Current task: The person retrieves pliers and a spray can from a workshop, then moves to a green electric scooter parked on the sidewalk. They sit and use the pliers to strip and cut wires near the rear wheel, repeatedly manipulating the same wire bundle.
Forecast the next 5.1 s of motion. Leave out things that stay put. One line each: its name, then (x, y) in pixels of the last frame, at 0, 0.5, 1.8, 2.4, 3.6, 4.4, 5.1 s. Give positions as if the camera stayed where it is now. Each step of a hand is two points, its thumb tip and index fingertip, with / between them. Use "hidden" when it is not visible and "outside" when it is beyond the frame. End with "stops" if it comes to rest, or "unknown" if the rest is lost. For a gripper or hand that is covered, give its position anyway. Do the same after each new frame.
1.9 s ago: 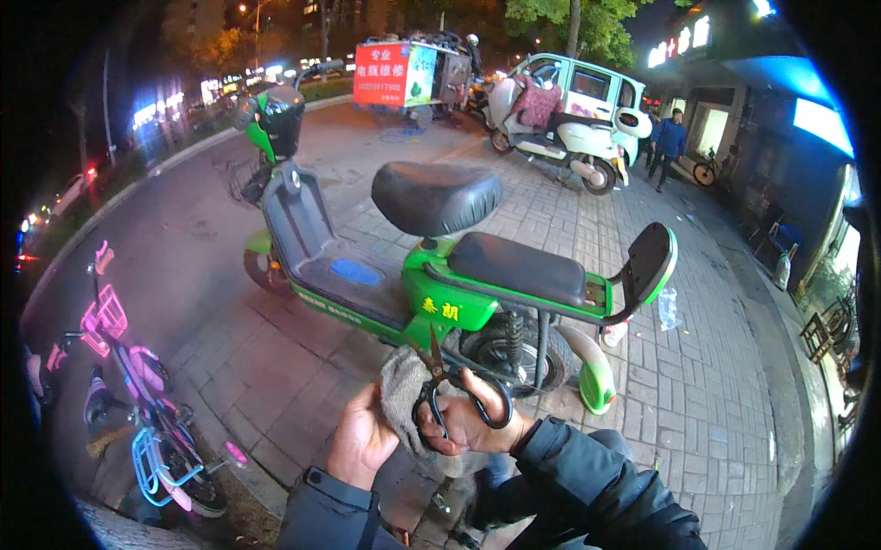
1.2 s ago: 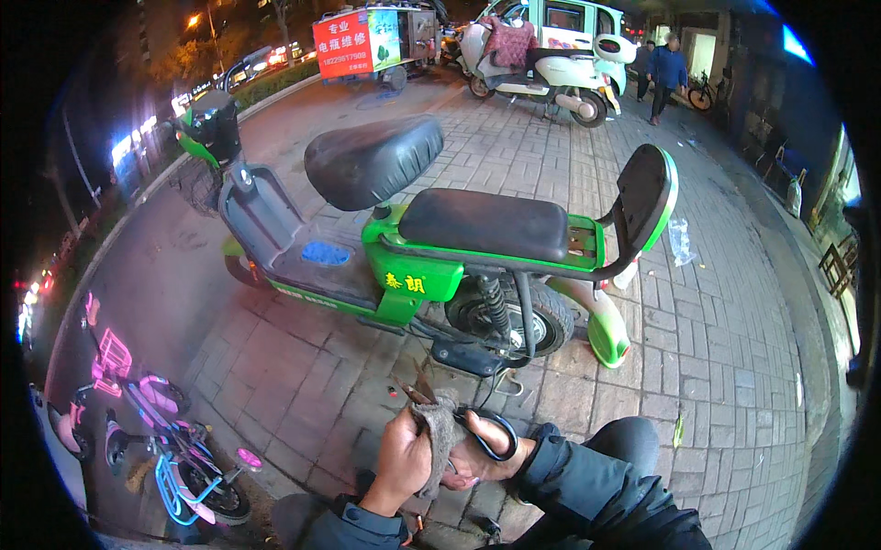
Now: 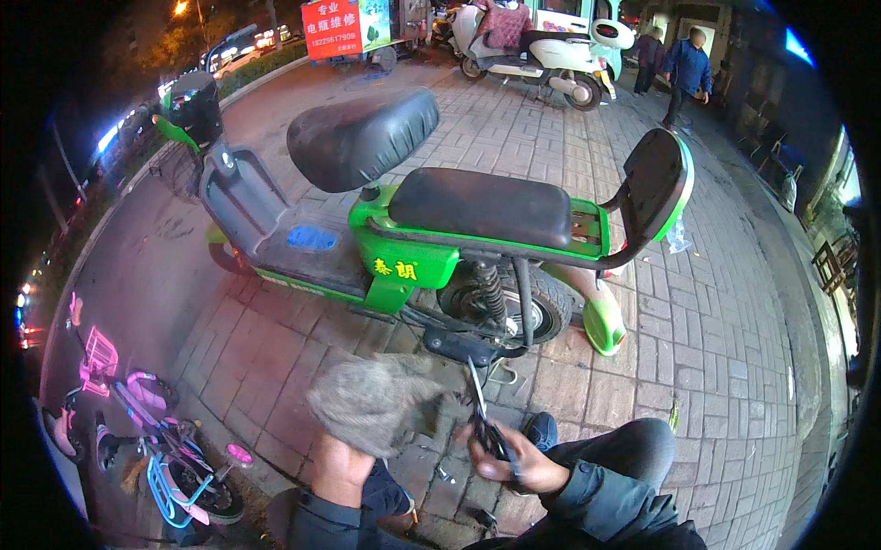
black-handled scissors: (482, 415) (444, 406) (441, 419) (473, 421) (484, 419) (457, 431) (458, 415)
gray cloth rag: (374, 401) (430, 425) (419, 417) (444, 436) (429, 456) (459, 482) (443, 447)
left hand: (327, 394)/(354, 374) (430, 417)/(426, 413) (407, 403)/(419, 406) (445, 431)/(449, 425) (402, 416)/(417, 420) (460, 456)/(453, 450) (430, 426)/(426, 430)
right hand: (481, 474)/(463, 438) (452, 446)/(462, 403) (447, 460)/(463, 428) (509, 474)/(427, 478) (465, 457)/(463, 441) (456, 472)/(467, 438) (472, 451)/(484, 431)

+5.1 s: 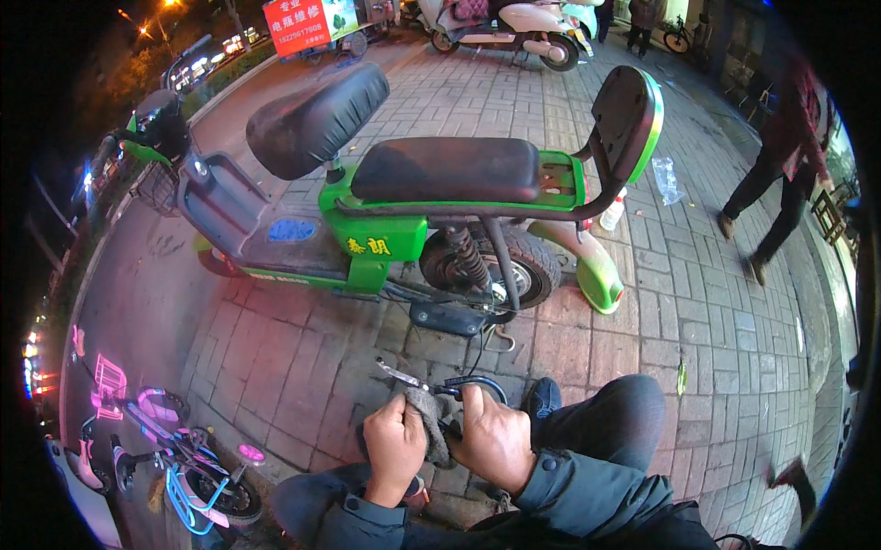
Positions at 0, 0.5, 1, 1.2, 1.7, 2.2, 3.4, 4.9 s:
black-handled scissors: (440, 389) (475, 395) (476, 378) (455, 404) (446, 410) (438, 398) (428, 401) (436, 407)
gray cloth rag: (431, 423) (398, 419) (431, 423) (408, 417) (429, 456) (423, 437) (428, 432) (405, 434)
left hand: (415, 403)/(412, 407) (339, 390)/(363, 375) (426, 409)/(431, 404) (390, 395)/(401, 394) (424, 413)/(432, 423) (415, 417)/(418, 412) (425, 417)/(417, 418) (412, 425)/(424, 408)
right hand: (460, 426)/(468, 403) (462, 417)/(464, 372) (477, 450)/(422, 399) (475, 466)/(417, 428) (498, 430)/(445, 467) (450, 428)/(444, 440) (478, 409)/(467, 434) (496, 396)/(514, 433)

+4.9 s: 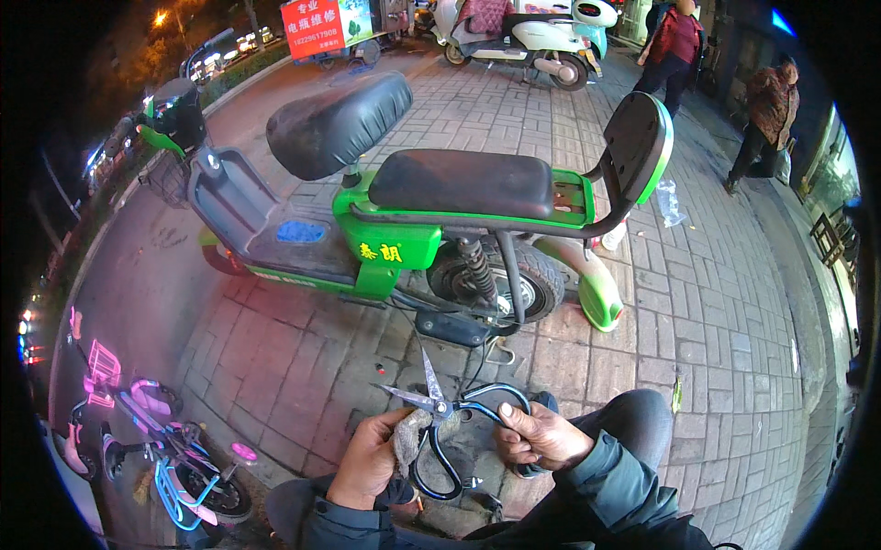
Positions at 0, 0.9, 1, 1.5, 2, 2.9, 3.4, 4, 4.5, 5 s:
black-handled scissors: (445, 411) (438, 407) (440, 409) (492, 352) (442, 363) (395, 436) (426, 377) (377, 421) hidden hidden
gray cloth rag: (412, 437) (415, 427) (433, 435) (251, 429) outside hidden hidden hidden hidden hidden
left hand: (420, 428)/(431, 413) (414, 409)/(421, 405) (426, 415)/(432, 410) (185, 415)/(200, 415) outside (252, 498)/(235, 471) (382, 375)/(396, 400) (369, 409)/(380, 425) (384, 408)/(401, 429) (450, 360)/(458, 389)
right hand: (504, 403)/(519, 439) (484, 412)/(492, 445) (476, 423)/(487, 452) (542, 353)/(541, 382) (486, 355)/(495, 382) (433, 430)/(445, 460) (469, 382)/(479, 377) outside (587, 464)/(574, 474) outside/(608, 546)

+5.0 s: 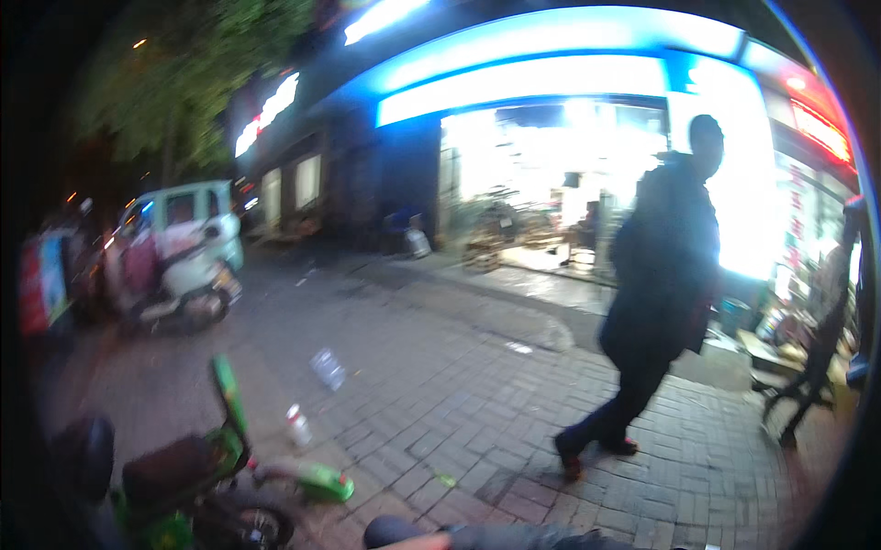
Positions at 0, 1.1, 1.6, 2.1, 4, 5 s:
black-handled scissors: hidden outside outside hidden outside (308, 467)
right hand: outside (389, 510)/(404, 512) (513, 457)/(504, 474) outside outside (302, 462)/(304, 477)

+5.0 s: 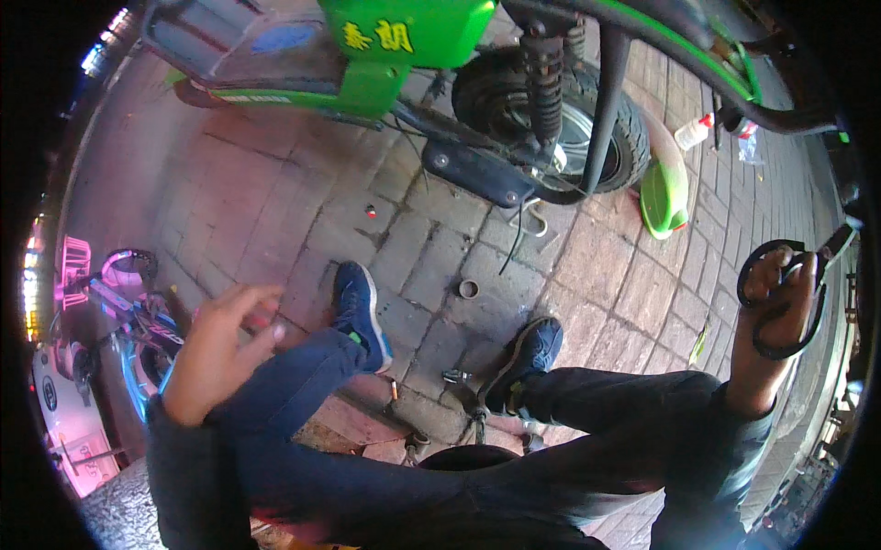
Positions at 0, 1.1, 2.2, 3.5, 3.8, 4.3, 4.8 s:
black-handled scissors: (801, 279) (544, 401) (541, 287) (542, 277) (554, 270) (527, 292) (554, 271)
thin black scooter wire: (513, 247) (523, 228) (580, 232) (575, 238) stops
left hand: (270, 326)/(277, 286) (517, 259)/(518, 255) (559, 238)/(558, 231) (557, 239)/(558, 234) (549, 244)/(551, 243) (549, 252)/(550, 250) (553, 240)/(554, 239)
right hand: (806, 264)/(777, 265) (535, 380)/(529, 387) (531, 272)/(541, 293) (534, 267)/(546, 283) (542, 277)/(565, 273) (522, 278)/(519, 304) (552, 282)/(569, 273)

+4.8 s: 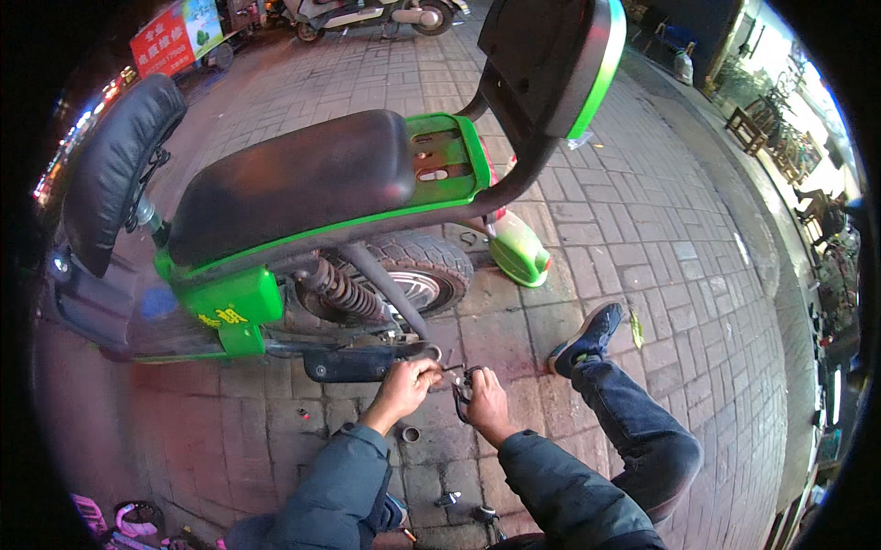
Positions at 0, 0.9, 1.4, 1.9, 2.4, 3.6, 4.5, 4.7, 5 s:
black-handled scissors: (460, 386) (437, 410) (440, 397) (492, 382) (489, 358) (473, 358) (507, 361) (493, 363) (473, 368)
thin black scooter wire: (446, 368) (440, 385) (436, 378) (443, 360) (444, 365) (433, 367) (427, 374) stops
left hand: (437, 372)/(439, 369) (444, 389)/(419, 384) (450, 386)/(416, 384) (442, 365)/(430, 365) (441, 371)/(435, 365) (430, 370)/(423, 369) (427, 377)/(423, 370) stops
right hand: (464, 394)/(472, 380) (427, 410)/(436, 413) (425, 404)/(428, 413) (471, 381)/(473, 388) (455, 366)/(465, 362) (442, 366)/(455, 361) (515, 369)/(490, 384) (494, 364)/(483, 391) (455, 379)/(453, 382)

